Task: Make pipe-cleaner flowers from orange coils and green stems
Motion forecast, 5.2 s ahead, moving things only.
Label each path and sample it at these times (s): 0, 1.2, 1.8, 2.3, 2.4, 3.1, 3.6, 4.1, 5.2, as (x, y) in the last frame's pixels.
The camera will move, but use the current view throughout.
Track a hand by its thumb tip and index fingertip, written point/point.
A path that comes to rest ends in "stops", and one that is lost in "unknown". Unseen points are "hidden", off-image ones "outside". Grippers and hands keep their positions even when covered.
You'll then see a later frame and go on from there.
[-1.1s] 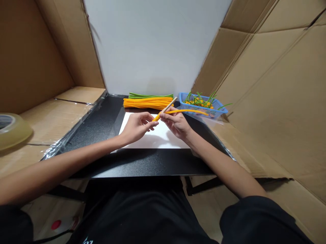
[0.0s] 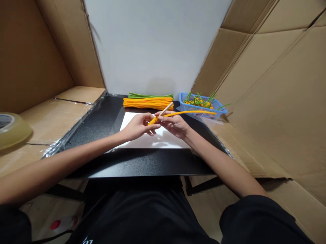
left hand: (162, 127)/(157, 125) (162, 123)/(153, 118) (161, 120)/(157, 127) (160, 122)/(155, 122) (159, 120)/(155, 123) (159, 113)/(159, 124) (158, 114)/(157, 124) (159, 122)/(155, 128) (161, 125)/(152, 117)

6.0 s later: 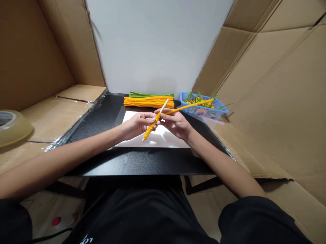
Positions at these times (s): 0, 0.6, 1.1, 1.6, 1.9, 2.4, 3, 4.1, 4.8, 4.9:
thin wooden stick: (156, 120) (154, 118) (154, 122) (155, 118) (156, 123) (157, 121) (156, 121) (155, 121) (154, 126) (154, 128)
orange pipe cleaner: (164, 114) (159, 113) (158, 116) (158, 114) (158, 119) (158, 117) (157, 118) (156, 118) (155, 125) (155, 126)
left hand: (159, 120)/(157, 121) (162, 117)/(157, 120) (159, 117)/(158, 122) (162, 122)/(154, 120) (161, 123)/(160, 126) (164, 125)/(155, 121) (163, 122)/(157, 122) (162, 124)/(153, 122) (156, 127)/(159, 126) (155, 128)/(158, 127)

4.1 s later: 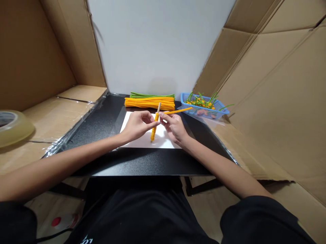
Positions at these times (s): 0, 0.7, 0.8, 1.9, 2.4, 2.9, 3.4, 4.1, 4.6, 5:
thin wooden stick: (156, 122) (154, 127) (155, 129) (154, 126) (155, 122) (155, 128) (153, 128) (153, 129) (156, 114) (155, 116)
orange pipe cleaner: (156, 119) (155, 126) (155, 127) (155, 125) (156, 121) (155, 128) (154, 127) (156, 127) (158, 112) (156, 114)
left hand: (162, 124)/(154, 123) (157, 128)/(159, 127) (155, 129)/(159, 128) (162, 123)/(162, 128) (164, 125)/(156, 122) (161, 126)/(160, 128) (161, 122)/(163, 127) (158, 125)/(159, 134) (158, 119)/(156, 123) (156, 121)/(155, 121)
right hand: (159, 113)/(160, 116) (159, 115)/(157, 116) (159, 116)/(156, 117) (160, 114)/(157, 117) (160, 112)/(159, 113) (162, 114)/(159, 117) (161, 117)/(159, 115) (162, 123)/(162, 122) (164, 110)/(164, 108) (161, 112)/(160, 112)

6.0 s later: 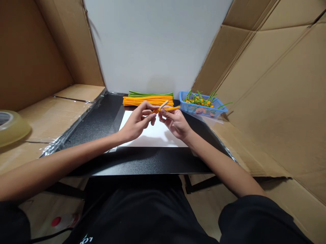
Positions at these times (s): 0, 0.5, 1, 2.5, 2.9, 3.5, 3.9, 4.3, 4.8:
thin wooden stick: (155, 112) (154, 116) (152, 122) (153, 122) (148, 127) (151, 122) (151, 129) (150, 129) (147, 133)
orange pipe cleaner: (156, 111) (155, 116) (152, 122) (153, 122) (146, 127) (152, 122) (153, 129) (152, 129) (149, 133)
left hand: (158, 115)/(156, 112) (163, 121)/(153, 113) (160, 118)/(152, 121) (160, 122)/(152, 125) (156, 126)/(148, 130) (149, 122)/(148, 122) (148, 129)/(147, 133) (147, 128)/(147, 132) (150, 133)/(145, 138)
right hand: (160, 110)/(160, 110) (160, 112)/(160, 110) (162, 113)/(160, 113) (158, 126)/(160, 121) (155, 126)/(155, 128) (154, 125)/(160, 132) (153, 132)/(162, 131) (151, 134)/(159, 130) (149, 135)/(158, 134)

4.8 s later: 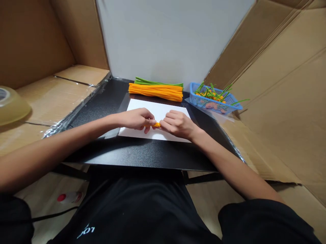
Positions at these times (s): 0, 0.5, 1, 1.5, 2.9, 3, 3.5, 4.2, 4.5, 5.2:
thin wooden stick: (154, 125) (158, 118) (147, 123) (147, 123) (153, 109) (153, 109) (154, 110) (152, 111) (153, 112) (155, 113)
orange pipe cleaner: (156, 125) (160, 118) (146, 123) (146, 123) (153, 109) (153, 109) (154, 110) (152, 111) (153, 112) (156, 113)
left hand: (158, 125)/(152, 130) (153, 118)/(151, 120) (157, 122)/(146, 130) (155, 123)/(146, 130) (155, 112)/(153, 111) (156, 111)/(154, 110) (157, 112)/(158, 107) (155, 113)/(159, 111) stops
right hand: (157, 127)/(166, 127) (160, 118)/(167, 122) (156, 122)/(161, 125) (155, 125)/(154, 127) (163, 112)/(161, 108) (165, 111)/(161, 108) (165, 112)/(159, 109) (166, 112)/(158, 110) (165, 114)/(158, 112) (165, 113)/(160, 110)

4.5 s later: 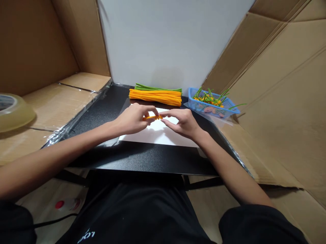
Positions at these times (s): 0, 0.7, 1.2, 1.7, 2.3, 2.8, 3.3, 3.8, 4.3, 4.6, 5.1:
orange pipe cleaner: (152, 117) (156, 118) (154, 117) (155, 116) (157, 120) (156, 119) (158, 117) (157, 115) (155, 117) (154, 118) (157, 112)
left hand: (156, 120)/(159, 117) (155, 120)/(157, 117) (156, 119)/(157, 115) (154, 118)/(160, 116) (155, 120)/(161, 120) (154, 120)/(160, 118) (156, 119)/(158, 113) (157, 118)/(161, 117) (155, 120)/(160, 119) (153, 119)/(159, 119) (159, 114)/(160, 109)
right hand: (164, 119)/(157, 117) (164, 118)/(159, 116) (161, 119)/(159, 116) (161, 116)/(160, 114) (164, 115)/(161, 118) (163, 113)/(164, 112) (161, 119)/(162, 116) (161, 118)/(165, 110) (162, 114)/(161, 116) (161, 113)/(161, 116) (164, 110)/(164, 110)

